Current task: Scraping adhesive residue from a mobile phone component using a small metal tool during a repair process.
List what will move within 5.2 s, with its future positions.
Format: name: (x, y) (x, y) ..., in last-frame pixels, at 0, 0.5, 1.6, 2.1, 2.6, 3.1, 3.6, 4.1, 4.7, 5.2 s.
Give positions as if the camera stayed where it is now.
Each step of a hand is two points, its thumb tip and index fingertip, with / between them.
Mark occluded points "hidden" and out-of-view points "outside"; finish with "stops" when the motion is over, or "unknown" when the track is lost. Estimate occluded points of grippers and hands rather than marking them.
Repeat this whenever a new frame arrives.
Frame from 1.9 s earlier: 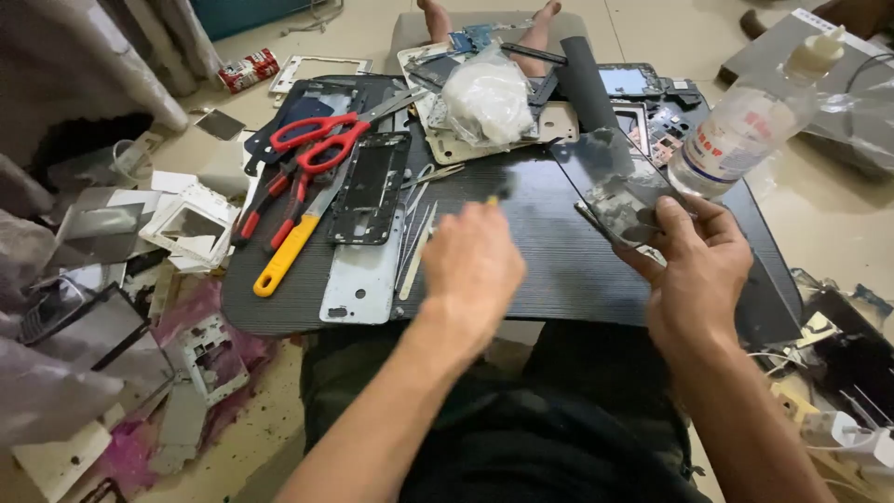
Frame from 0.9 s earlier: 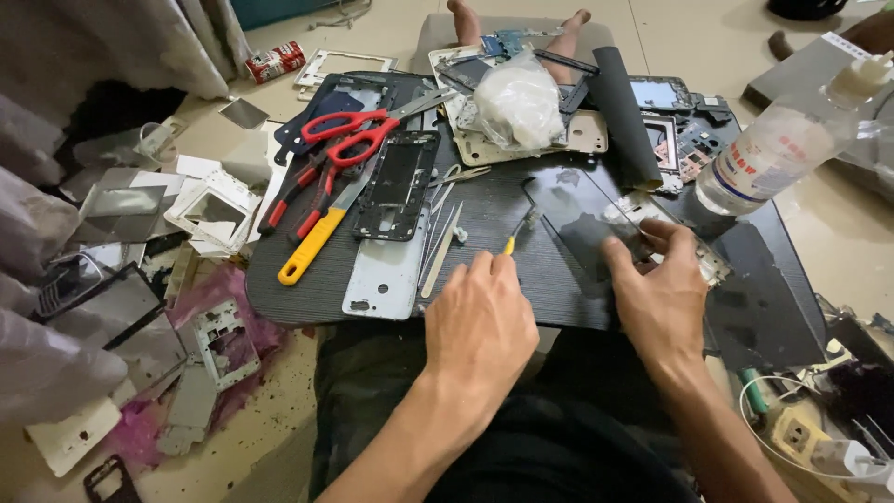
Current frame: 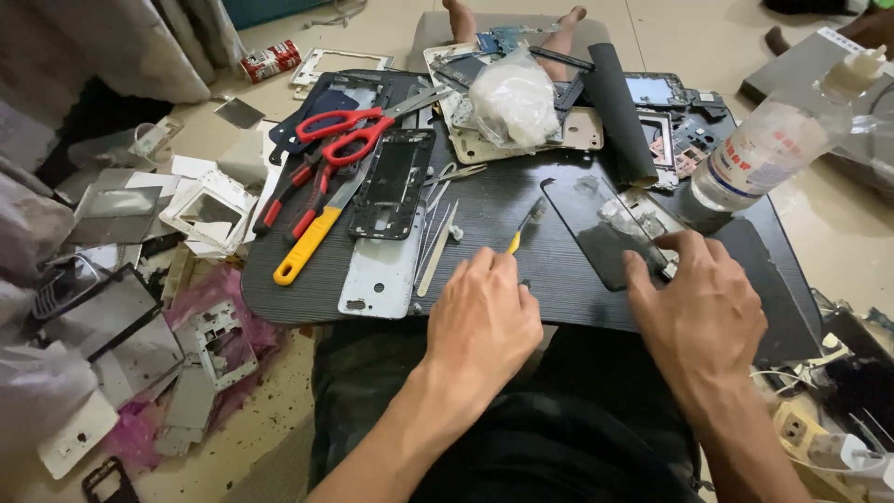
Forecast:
thin yellow-handled brush: (514, 243) (523, 236) (547, 206) (526, 219) (536, 213) (523, 206) (547, 200) (529, 229) (549, 224) (557, 256)
black phone frame: (391, 183) (391, 183) (388, 178) (383, 178) (383, 178) (388, 175) (387, 174) (387, 167) stops
pale blue phone back cover: (379, 271) (379, 271) (333, 261) (335, 260) (335, 260) (327, 262) (319, 260) (310, 259) stops
left hand: (516, 292)/(507, 283) (526, 312)/(514, 296) (434, 257)/(430, 271) (435, 253)/(431, 268) (458, 242)/(452, 250) (431, 242)/(428, 250) (424, 237)/(421, 249) (416, 231)/(419, 241) stops
right hand: (632, 258)/(667, 245) (513, 247)/(516, 263) (551, 223)/(560, 219) (538, 233)/(540, 221) (544, 227)/(546, 220) (534, 220)/(533, 210) (557, 215)/(558, 205) (545, 245)/(539, 235) (556, 238)/(558, 233) (566, 276)/(566, 266)

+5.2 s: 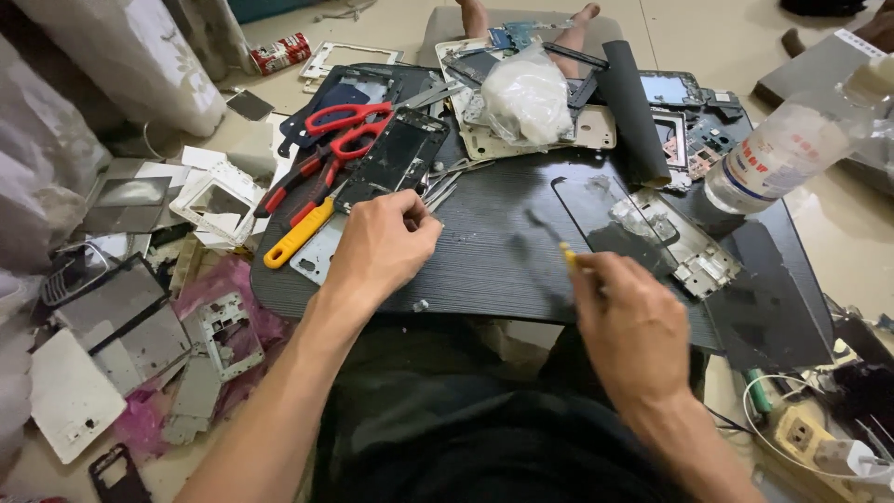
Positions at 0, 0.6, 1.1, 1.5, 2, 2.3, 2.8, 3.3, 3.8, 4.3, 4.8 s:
thin yellow-handled brush: (568, 254) (558, 253) (508, 214) (519, 221) (491, 257) (514, 273) (542, 281) (518, 305) (492, 323) (445, 303) (464, 272)
left hand: (426, 227)/(428, 235) (424, 226)/(426, 235) (420, 215)/(423, 226) (420, 216)/(421, 227) (419, 213)/(420, 225) (419, 215)/(421, 225) (416, 212)/(416, 226) (415, 210)/(415, 225) (417, 212)/(416, 225) (417, 210)/(419, 224) (414, 207)/(417, 212)
right hand: (578, 275)/(578, 265) (574, 270)/(575, 264) (521, 222)/(523, 217) (537, 230)/(533, 226) (505, 276)/(504, 270) (525, 286)/(522, 288) (555, 295)/(560, 284) (534, 330)/(532, 303) (510, 341)/(506, 316) (461, 322)/(462, 312) (476, 289)/(474, 292)

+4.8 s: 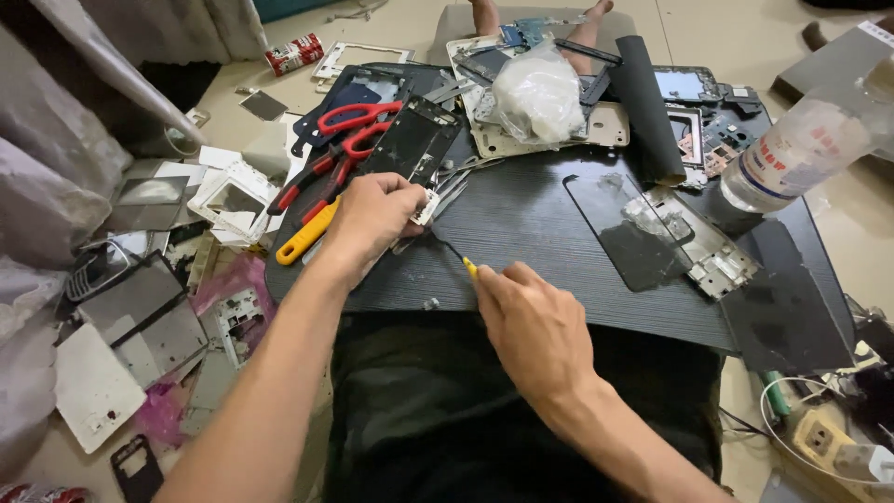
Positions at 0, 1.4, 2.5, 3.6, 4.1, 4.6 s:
clear phone screen glass: (627, 228) (627, 228) (623, 246) (541, 258) (549, 258) (539, 260)
thin yellow-handled brush: (471, 267) (457, 238) (401, 258) stops
black phone frame: (412, 145) (397, 157) (393, 168) stops
left hand: (421, 204)/(425, 209) (417, 202)/(422, 209) (463, 230)/(459, 237) (507, 239)/(506, 249) (514, 245)/(505, 253) (509, 245)/(517, 242)
right hand: (484, 286)/(482, 289) (477, 268)/(466, 212) (620, 236)/(623, 224) (551, 269)/(569, 250) stops

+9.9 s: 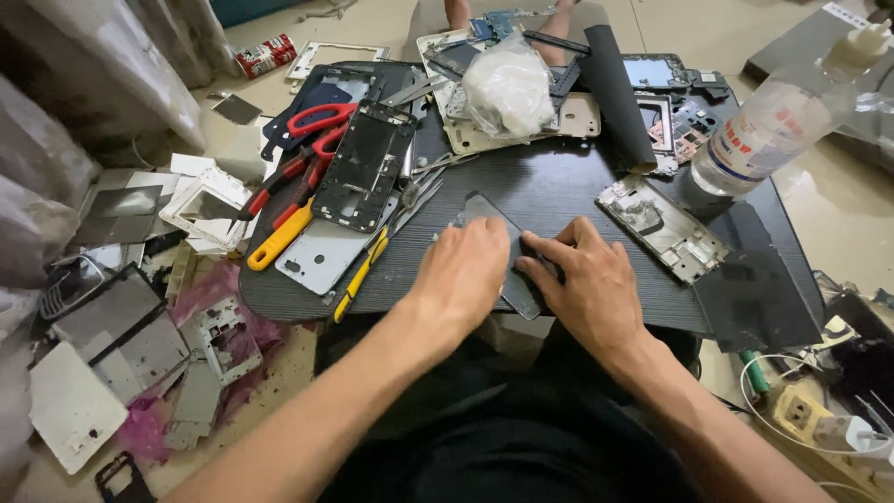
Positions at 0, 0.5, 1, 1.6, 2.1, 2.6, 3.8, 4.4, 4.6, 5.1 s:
small metal scraper blade: (498, 247) (497, 248) (492, 253) (500, 254) (479, 232) (488, 254) (494, 241) (497, 232) (491, 235) (503, 237)
left hand: (486, 254)/(486, 247) (481, 249)/(475, 261) (480, 247)/(467, 263) (480, 258)/(476, 262) (469, 238)/(460, 234) (474, 251)/(463, 262) (493, 250)/(485, 250) (494, 238)/(490, 239) (490, 237)/(486, 236) (503, 239)/(498, 245)
right hand: (521, 262)/(524, 235) (521, 264)/(526, 239) (521, 263)/(521, 238) (520, 264)/(519, 239) (520, 265)/(522, 238) (519, 263)/(522, 237) (519, 258)/(527, 234) (522, 246)/(535, 229) (525, 243)/(533, 210) (538, 247)/(532, 205)

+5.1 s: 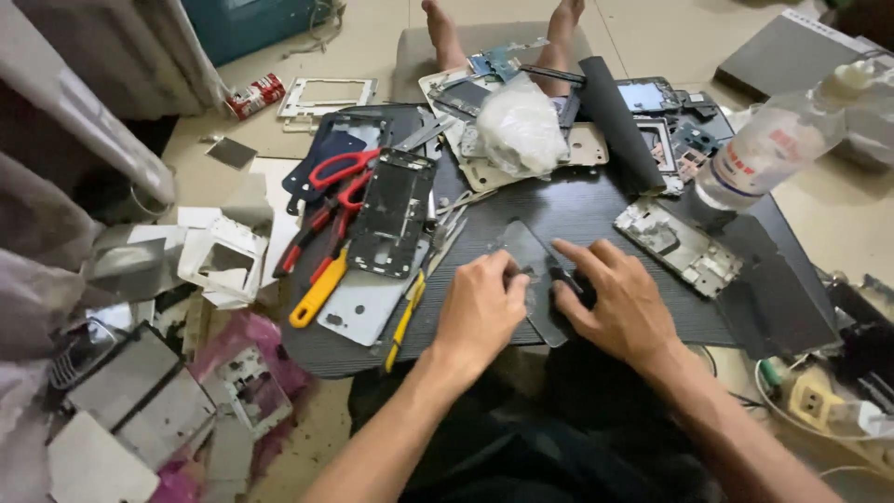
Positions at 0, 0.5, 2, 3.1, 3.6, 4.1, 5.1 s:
small metal scraper blade: (522, 274) (528, 258) (528, 273) (543, 271) (531, 270) (532, 265) (542, 270)
left hand: (522, 276)/(516, 281) (520, 255)/(516, 263) (515, 267)/(516, 273) (523, 268)/(530, 268) (523, 267)/(517, 272) (524, 264)/(523, 270) (526, 265)/(537, 264)
right hand: (556, 288)/(554, 246) (549, 292)/(563, 256) (539, 307)/(555, 254) stops

